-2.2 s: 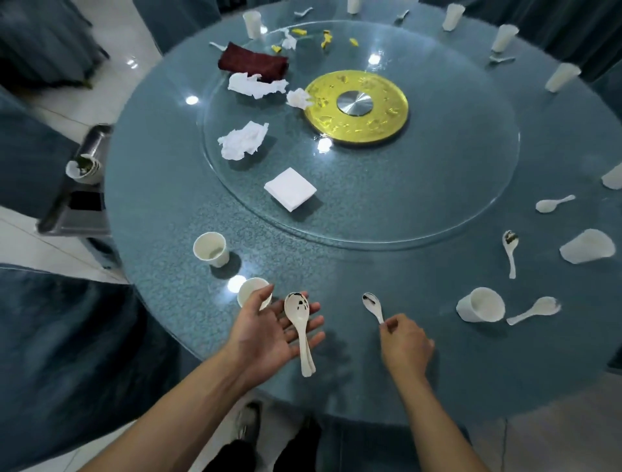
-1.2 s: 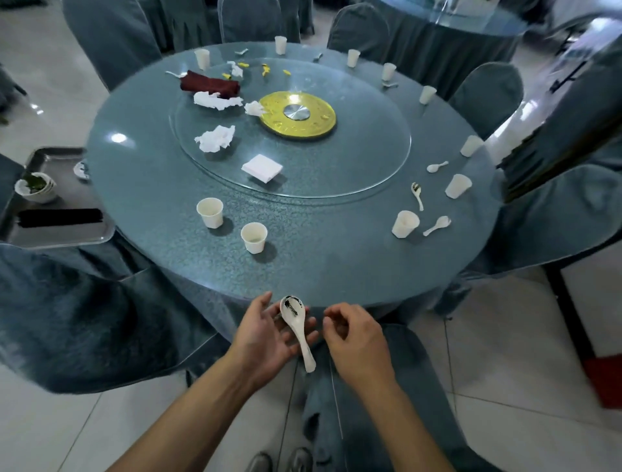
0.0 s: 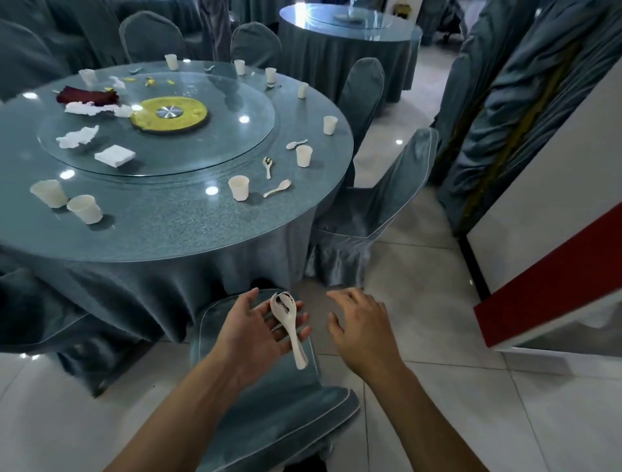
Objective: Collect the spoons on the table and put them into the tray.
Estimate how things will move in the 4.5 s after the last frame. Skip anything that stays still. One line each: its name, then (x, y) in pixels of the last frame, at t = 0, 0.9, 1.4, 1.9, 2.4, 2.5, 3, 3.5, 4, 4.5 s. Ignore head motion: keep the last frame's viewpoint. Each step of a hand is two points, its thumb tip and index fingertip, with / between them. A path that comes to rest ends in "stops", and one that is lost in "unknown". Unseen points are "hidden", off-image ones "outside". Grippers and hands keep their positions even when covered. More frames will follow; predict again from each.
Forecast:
stack of white spoons: (290, 328) (341, 219) (328, 199) (291, 187) (275, 183) (277, 181) (276, 176) (274, 177) (276, 179) (289, 158)
white ceramic spoon: (289, 325) (339, 218) (326, 198) (289, 186) (274, 182) (276, 181) (275, 176) hidden hidden hidden
white ceramic spoon: (279, 188) (279, 188) (279, 188) (279, 188) (273, 181) (276, 180) (272, 160) (271, 174) (274, 177) hidden
white spoon with green food bits: (268, 166) (268, 166) (268, 166) (268, 166) (268, 166) (268, 166) (268, 166) (268, 166) (270, 166) (286, 153)
left hand: (261, 292)/(291, 302) (313, 203)/(331, 206) (302, 188)/(316, 189) (267, 177)/(281, 179) (253, 175)/(266, 177) (255, 174)/(267, 176) (255, 171)/(265, 171) (253, 172)/(263, 173) (254, 174)/(266, 175) (267, 152)/(278, 153)
right hand: (330, 312)/(328, 291) (355, 206)/(344, 195) (334, 186)/(324, 179) (293, 190)/(285, 183) (286, 191)/(285, 190) (292, 190)/(291, 188) (277, 164)/(275, 160) (269, 162)/(274, 166) (275, 166)/(276, 168) (291, 151)/(292, 152)

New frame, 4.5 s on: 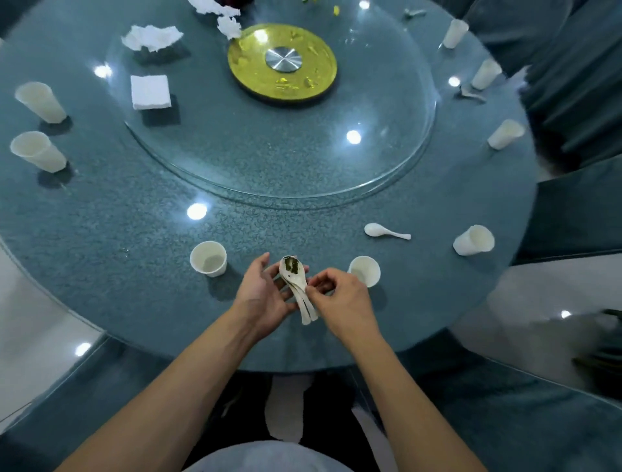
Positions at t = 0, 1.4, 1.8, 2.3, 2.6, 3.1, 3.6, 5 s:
stack of white spoons: (298, 290) (394, 334) (457, 406) outside outside outside outside outside
white spoon with green food bits: (297, 281) (392, 327) hidden hidden hidden hidden hidden hidden
white spoon with green streak: (385, 232) (422, 306) (464, 404) (605, 460) outside outside outside outside
left hand: (270, 256)/(296, 265) (370, 301)/(391, 307) (436, 360)/(458, 375) (601, 432)/(612, 438) outside outside outside outside
right hand: (307, 288)/(311, 288) (425, 311)/(431, 306) (475, 405)/(481, 407) outside outside outside outside outside

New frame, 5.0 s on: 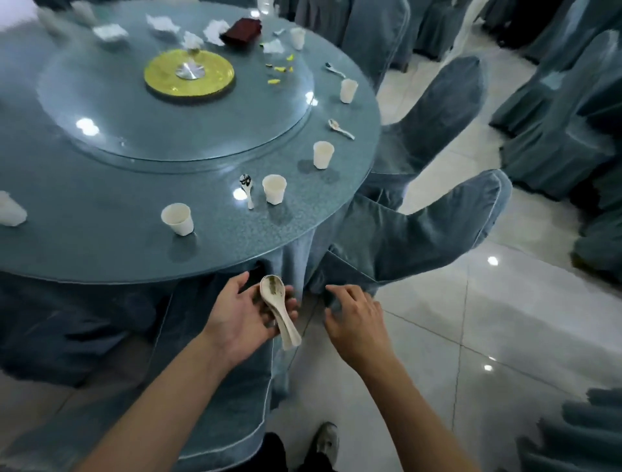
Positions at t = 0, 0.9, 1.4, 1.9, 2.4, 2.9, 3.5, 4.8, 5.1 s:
stack of white spoons: (280, 310) (261, 247) (257, 251) (262, 230) (315, 186) (358, 155) (362, 152) (435, 148) (479, 138)
white spoon with green streak: (279, 306) (258, 244) (254, 249) (260, 228) hidden hidden hidden hidden hidden
white spoon with dark sauce: (247, 190) (247, 190) (241, 199) (262, 209) (310, 182) (355, 155) (357, 156) hidden hidden
white spoon with light smears: (340, 128) (340, 128) (340, 128) (340, 128) (340, 128) (340, 128) (337, 126) (424, 152) (465, 143)
left hand: (250, 276)/(281, 286) (226, 235)/(250, 232) (224, 243)/(244, 240) (230, 219)/(250, 218) (289, 169)/(306, 170) (340, 144)/(352, 147) (341, 140)/(353, 143) (417, 130)/(428, 137) (461, 121)/(472, 128)
right hand: (327, 306)/(329, 285) (260, 221)/(253, 208) (253, 213)/(253, 214) (276, 214)/(274, 213) (319, 179)/(317, 175) (365, 151)/(360, 148) (348, 126)/(349, 127) (452, 129)/(451, 132) (493, 121)/(487, 119)

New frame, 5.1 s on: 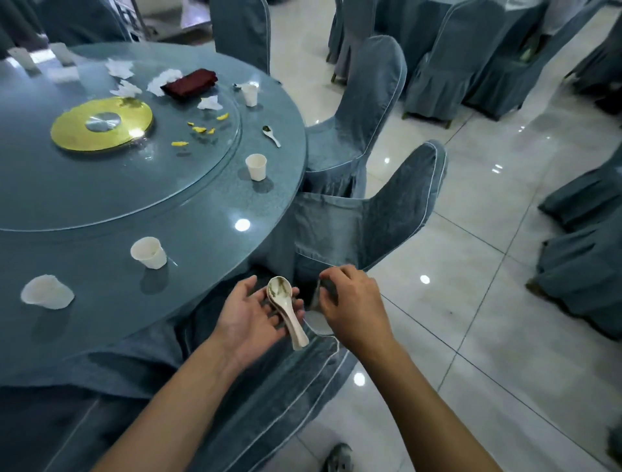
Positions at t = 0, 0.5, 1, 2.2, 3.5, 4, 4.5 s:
stack of white spoons: (288, 310) (391, 265) (420, 169) (370, 115) (333, 122) (357, 97) (376, 63)
white spoon with light smears: (286, 305) (384, 262) (412, 171) (364, 121) (330, 128) hidden hidden
white spoon with green sauce: (271, 135) (271, 135) (271, 135) (271, 135) (285, 140) (356, 90) (372, 67)
left hand: (259, 279)/(287, 290) (366, 235)/(389, 247) (398, 145)/(415, 155) (354, 108)/(358, 113) (322, 123)/(319, 127) (344, 99)/(345, 96) (364, 59)/(366, 61)
right hand: (323, 288)/(322, 279) (428, 249)/(425, 233) (443, 163)/(439, 149) (370, 106)/(359, 105) (292, 133)/(289, 136) (356, 85)/(355, 82) (372, 46)/(371, 47)

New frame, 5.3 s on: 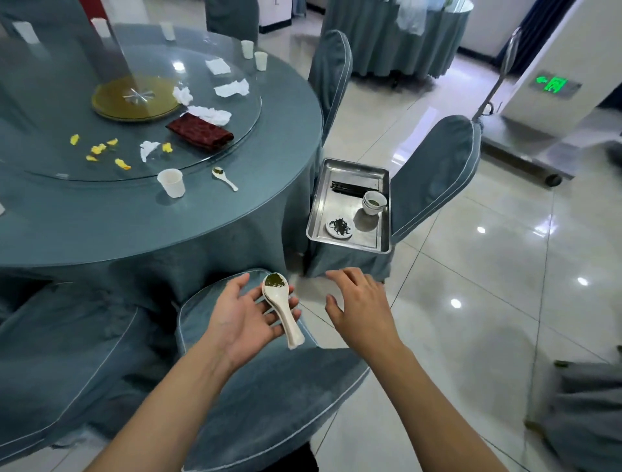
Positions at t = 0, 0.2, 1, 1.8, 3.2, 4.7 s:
stack of white spoons: (283, 308) (308, 277) (334, 209) (260, 194) (305, 188) (345, 222)
white spoon with green sauce: (282, 304) (311, 264) (344, 188) (258, 165) hidden hidden
white spoon with green sauce: (224, 178) (224, 178) (224, 178) (224, 178) (301, 195) (343, 226)
left hand: (252, 277)/(281, 288) (280, 249)/(306, 259) (307, 198)/(321, 202) (233, 191)/(246, 189) (296, 186)/(293, 182) (340, 224)/(332, 220)
right hand: (329, 295)/(328, 274) (344, 265)/(341, 245) (344, 195)/(334, 186) (245, 176)/(244, 175) (310, 182)/(311, 183) (354, 224)/(351, 222)

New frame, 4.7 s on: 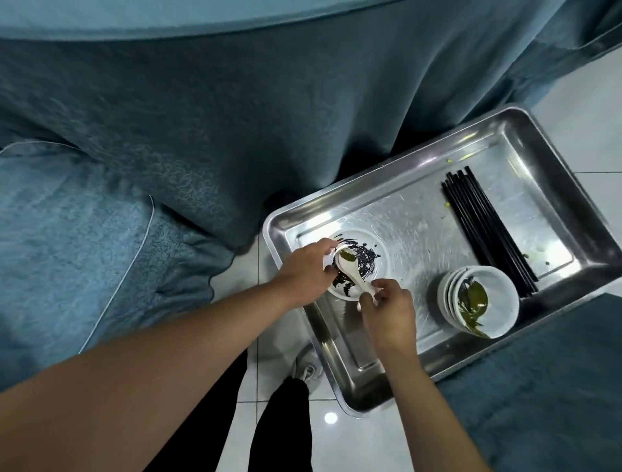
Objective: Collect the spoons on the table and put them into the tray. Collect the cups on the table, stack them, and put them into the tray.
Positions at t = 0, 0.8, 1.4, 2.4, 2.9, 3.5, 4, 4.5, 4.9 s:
left hand: (333, 268)/(338, 242) (59, 104)/(87, 35) unknown
right hand: (366, 294)/(371, 283) (224, 118)/(245, 34) unknown

